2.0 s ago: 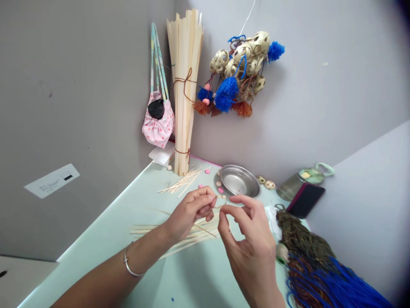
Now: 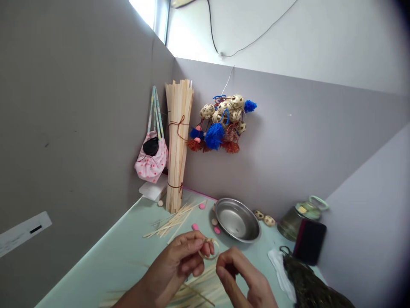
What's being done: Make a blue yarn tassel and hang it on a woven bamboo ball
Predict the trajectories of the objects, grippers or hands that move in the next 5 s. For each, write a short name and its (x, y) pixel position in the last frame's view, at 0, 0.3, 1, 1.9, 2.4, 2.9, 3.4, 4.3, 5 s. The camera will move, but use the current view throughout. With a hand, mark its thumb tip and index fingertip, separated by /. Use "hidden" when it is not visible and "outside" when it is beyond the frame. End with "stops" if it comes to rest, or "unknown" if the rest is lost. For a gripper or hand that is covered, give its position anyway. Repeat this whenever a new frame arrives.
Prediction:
thin looped bamboo strip: (211, 248) (213, 236) (218, 245) (221, 248) (216, 242) (216, 244) (223, 261) (210, 281) (211, 284)
left hand: (204, 239)/(210, 252) (205, 236)/(213, 248) (211, 248)/(212, 263) (210, 249)/(219, 261) (208, 245)/(216, 249) (211, 248)/(221, 250) (221, 261)/(228, 272) (210, 260)/(207, 265) (204, 252)/(210, 227)
right hand: (222, 263)/(222, 278) (223, 263)/(217, 248) (221, 262)/(214, 248) (237, 256)/(233, 267) (222, 261)/(222, 254) (221, 259)/(216, 260) (228, 271)/(226, 283) (223, 261)/(222, 276) (219, 260)/(215, 272)

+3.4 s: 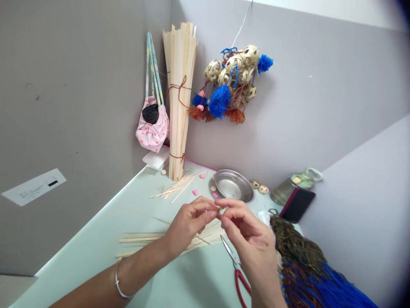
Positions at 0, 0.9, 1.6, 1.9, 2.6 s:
thin looped bamboo strip: (220, 211) (208, 225) (209, 227) (206, 226) (216, 228)
left hand: (218, 211)/(224, 219) (209, 210)/(206, 214) (204, 203)/(210, 185) (208, 211)/(210, 211) (214, 224)/(218, 224)
right hand: (224, 217)/(221, 225) (220, 211)/(218, 222) (216, 211)/(212, 219) (216, 210)/(210, 216) (217, 219)/(217, 217)

